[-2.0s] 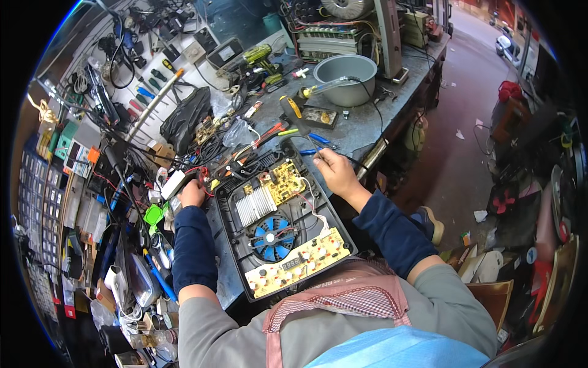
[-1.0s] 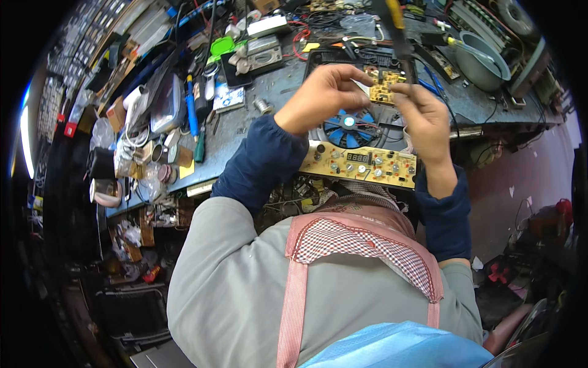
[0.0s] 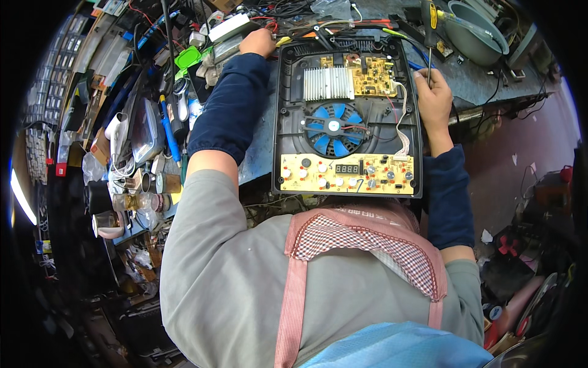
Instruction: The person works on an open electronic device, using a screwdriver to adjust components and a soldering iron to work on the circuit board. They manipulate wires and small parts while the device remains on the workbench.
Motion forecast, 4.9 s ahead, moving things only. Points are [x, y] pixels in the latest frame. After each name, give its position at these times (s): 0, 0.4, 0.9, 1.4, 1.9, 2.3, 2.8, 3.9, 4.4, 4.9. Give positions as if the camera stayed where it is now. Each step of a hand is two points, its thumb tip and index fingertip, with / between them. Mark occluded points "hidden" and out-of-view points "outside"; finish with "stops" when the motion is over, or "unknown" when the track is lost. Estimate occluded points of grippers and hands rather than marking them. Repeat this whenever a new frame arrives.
long screwdriver with black and yellow handle: [430, 48] [436, 52] [411, 62] [430, 52] [428, 53] [429, 51] [333, 11] [321, 28] [326, 31] [331, 35]
round copper induction coil in black frame: hidden hidden hidden hidden [283, 6] [301, 2] [279, 13] [275, 27] [279, 33] [281, 35]
left hand: [272, 41]/[269, 39] [288, 21]/[289, 23] [385, 93]/[385, 102] [283, 25]/[280, 28] [285, 16]/[286, 21] [268, 3]/[268, 0] [245, 20]/[245, 15] [241, 25]/[246, 21] [248, 22]/[252, 17] [250, 22]/[254, 18]
right hand: [417, 73]/[418, 77] [421, 73]/[418, 76] [398, 99]/[389, 92] [417, 72]/[413, 73] [416, 74]/[413, 76] [416, 73]/[413, 73] [338, 32]/[337, 28] [324, 44]/[325, 41] [326, 46]/[325, 43] [329, 48]/[328, 46]

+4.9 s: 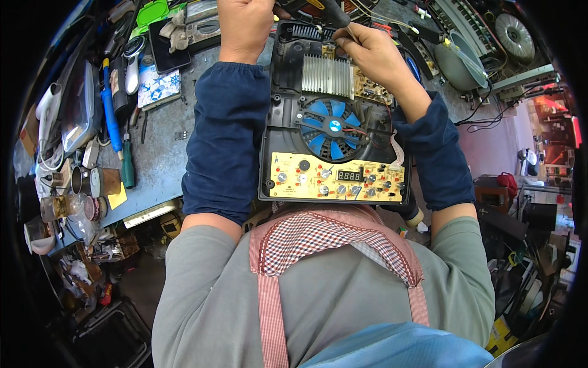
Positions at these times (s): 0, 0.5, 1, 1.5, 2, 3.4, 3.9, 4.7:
long screwdriver with black and yellow handle: [347, 27] [344, 32] [366, 13] [415, 44] [365, 67] hidden hidden hidden
round copper induction coil in black frame: [305, 8] [302, 6] [329, 4] [352, 6] [369, 9] [370, 24] [386, 29] [389, 35]
left hand: outside outside outside outside [326, 5]/outside [331, 22]/[333, 13] [342, 26]/[345, 16] [346, 31]/[350, 20]
right hand: [340, 40]/[336, 36] [339, 46]/[334, 42] [358, 35]/[354, 20] [386, 38]/[387, 36] [358, 65]/[338, 52] unknown

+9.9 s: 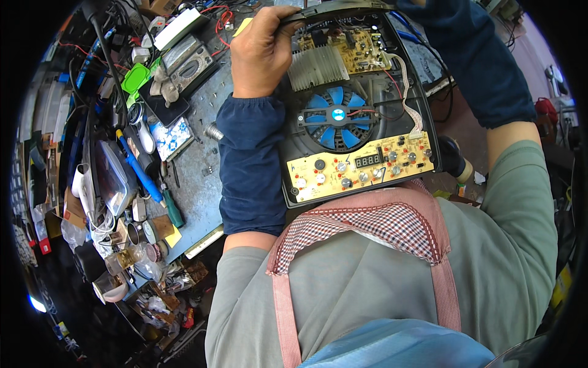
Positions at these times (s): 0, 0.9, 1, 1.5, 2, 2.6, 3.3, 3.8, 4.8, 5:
round copper induction coil in black frame: [342, 6] [342, 16] [344, 16] [346, 12] [343, 10] [350, 50] [345, 61] stops
left hand: [293, 20]/[296, 8] [296, 25]/[300, 12] [300, 24]/[304, 11] [306, 20]/[308, 8] [296, 22]/[298, 10] [315, 77]/[332, 41] [298, 9]/[290, 4] [304, 24]/[298, 20] [301, 14]/[302, 19] [297, 16]/[298, 21]

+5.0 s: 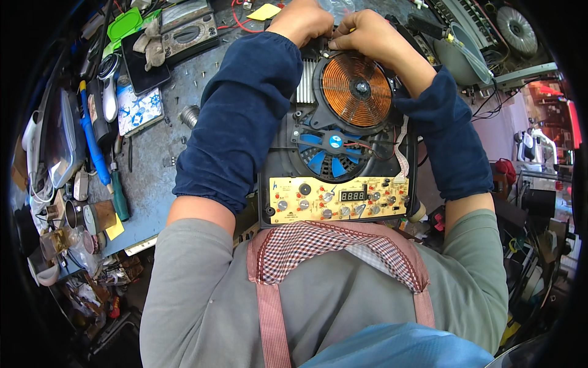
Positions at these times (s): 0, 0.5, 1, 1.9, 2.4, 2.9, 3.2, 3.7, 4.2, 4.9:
long screwdriver with black and yellow handle: hidden [483, 43] [424, 17] [361, 10] [364, 8] [361, 6] [366, 7] outside outside [478, 48]
left hand: [323, 23]/[320, 28] [327, 28]/[321, 28] [321, 24]/[317, 22] [324, 26]/[318, 25] [330, 21]/[316, 21] [331, 23]/[322, 18] [335, 32]/[322, 34] [332, 26]/[330, 21] [326, 36]/[317, 26] [256, 11]/[256, 8]

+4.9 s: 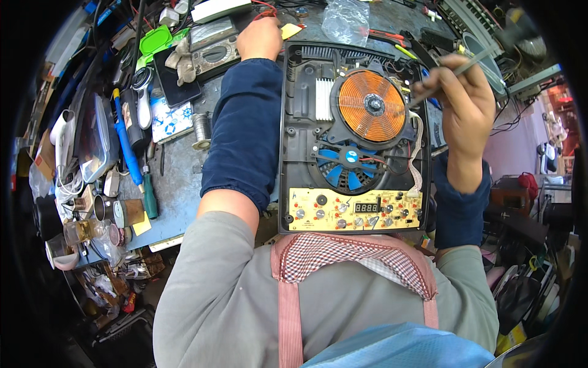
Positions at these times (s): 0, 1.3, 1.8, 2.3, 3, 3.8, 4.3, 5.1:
long screwdriver with black and yellow handle: [480, 57] [452, 30] [445, 22] [446, 28] [442, 36] [423, 24] [408, 12] [400, 9]
small silver screw: hidden [339, 27] [337, 28] [337, 38] [357, 60] [350, 71] [352, 70] [346, 72]
left hand: [278, 32]/[278, 28] [332, 31]/[337, 32] [325, 25]/[330, 25] [323, 25]/[332, 33] [330, 54]/[334, 50] [324, 49]/[329, 43] stops
right hand: [448, 72]/[440, 60] [426, 19]/[423, 12] [418, 16]/[411, 10] [414, 23]/[408, 19] [413, 36]/[415, 31] [394, 34]/[395, 29] [382, 30]/[381, 23] [373, 34]/[370, 29]

